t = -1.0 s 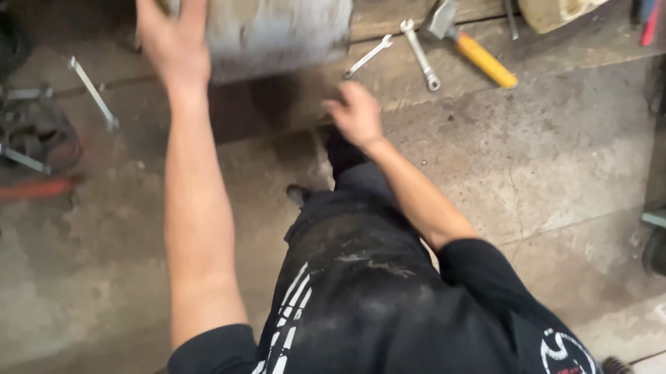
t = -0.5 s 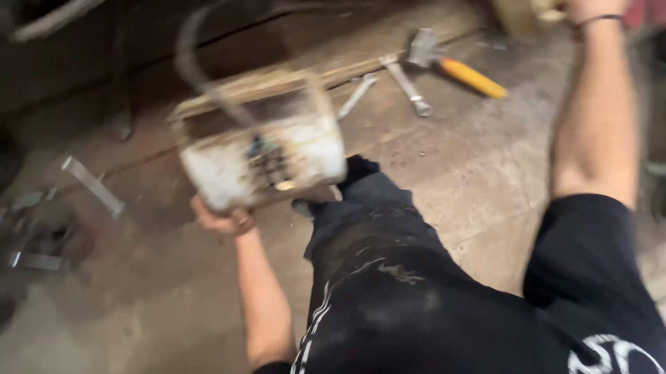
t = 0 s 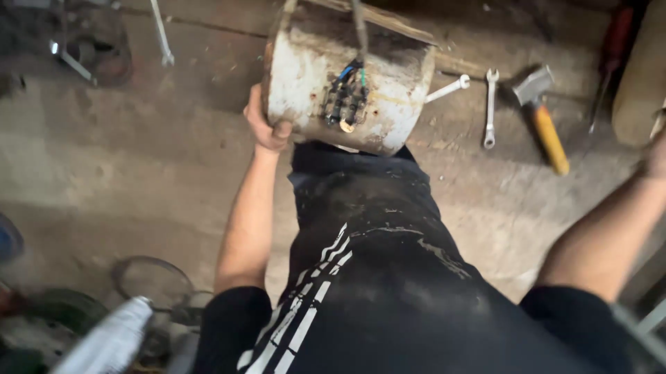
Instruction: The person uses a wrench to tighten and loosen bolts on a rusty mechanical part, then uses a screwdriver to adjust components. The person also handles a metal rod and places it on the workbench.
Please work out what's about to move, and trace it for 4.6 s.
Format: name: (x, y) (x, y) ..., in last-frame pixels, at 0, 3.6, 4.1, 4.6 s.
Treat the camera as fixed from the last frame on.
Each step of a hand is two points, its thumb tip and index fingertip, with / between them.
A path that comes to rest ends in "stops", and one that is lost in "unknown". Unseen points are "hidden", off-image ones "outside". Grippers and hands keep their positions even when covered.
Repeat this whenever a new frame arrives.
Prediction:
rusty cylindrical motor housing with wiring: (349, 78) (383, 127) (386, 132) hidden
small silver combination wrench: (444, 90) (444, 90) (444, 90) (440, 158)
left hand: (286, 125)/(270, 82) (375, 108)/(408, 83) (368, 117)/(395, 92) unknown

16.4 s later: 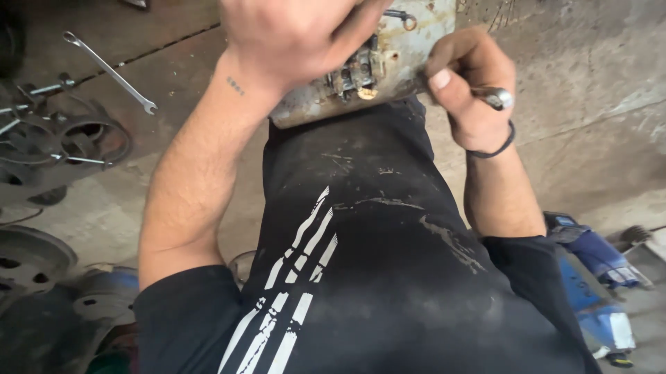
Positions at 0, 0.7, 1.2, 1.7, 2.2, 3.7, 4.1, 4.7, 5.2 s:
rusty cylindrical motor housing with wiring: (380, 60) (413, 44) (413, 49) (416, 46) (444, 36) hidden (436, 48) (429, 54) (409, 50)
small silver combination wrench: (487, 96) (457, 96) (443, 99) (442, 100) (449, 105) (453, 117) (506, 42) (443, 87) (410, 104)
left hand: (363, 10)/(349, 7) (342, 53)/(345, 39) (348, 57)/(348, 48) (360, 48)/(361, 37) (374, 68)/(374, 60) unknown
right hand: (438, 76)/(442, 71) (433, 64)/(429, 66) (428, 68)/(425, 64) (430, 67)/(427, 64) (433, 73)/(430, 75) (438, 96)/(436, 93) (492, 67)/(466, 70) (415, 87)/(421, 57) (386, 91)/(402, 68)

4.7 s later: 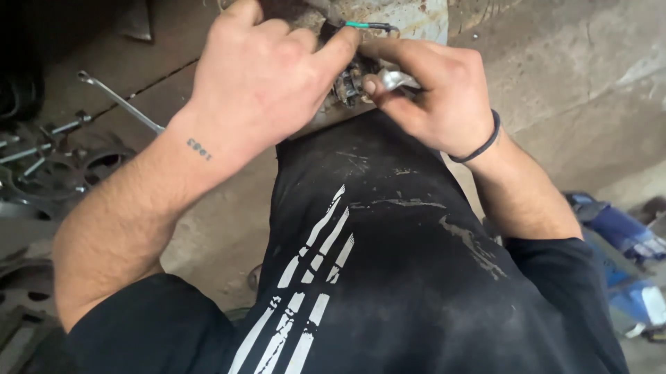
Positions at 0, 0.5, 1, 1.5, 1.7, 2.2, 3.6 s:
rusty cylindrical motor housing with wiring: (380, 47) (358, 45) (376, 58) (354, 86) (341, 97) (371, 90) (353, 91)
small silver combination wrench: (402, 80) (370, 103) (358, 111) (341, 95) (352, 90) (432, 120) (381, 83)
left hand: (327, 61)/(338, 36) (325, 73)/(307, 65) (336, 76)/(322, 72) (324, 63)/(340, 50) (317, 66)/(353, 49) (340, 95)/(347, 84) (359, 82)/(326, 76)
right hand: (372, 85)/(372, 52) (344, 92)/(355, 66) (350, 93)/(354, 74) (348, 111)/(372, 70) (352, 105)/(382, 66) (407, 131)/(426, 125) (364, 101)/(386, 89)

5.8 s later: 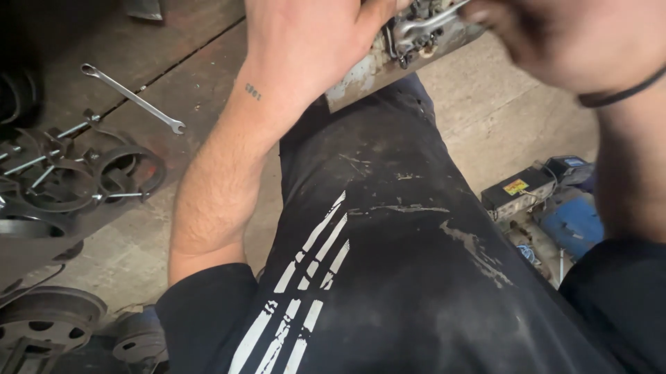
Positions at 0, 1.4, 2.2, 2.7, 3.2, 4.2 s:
rusty cylindrical motor housing with wiring: hidden (418, 44) (438, 29) (408, 43) (409, 41) (419, 51)
small silver combination wrench: (442, 18) (408, 98) (400, 98) (418, 67) (439, 30) hidden
right hand: (470, 24)/(486, 13) (430, 98)/(419, 97) (417, 83)/(405, 79) unknown

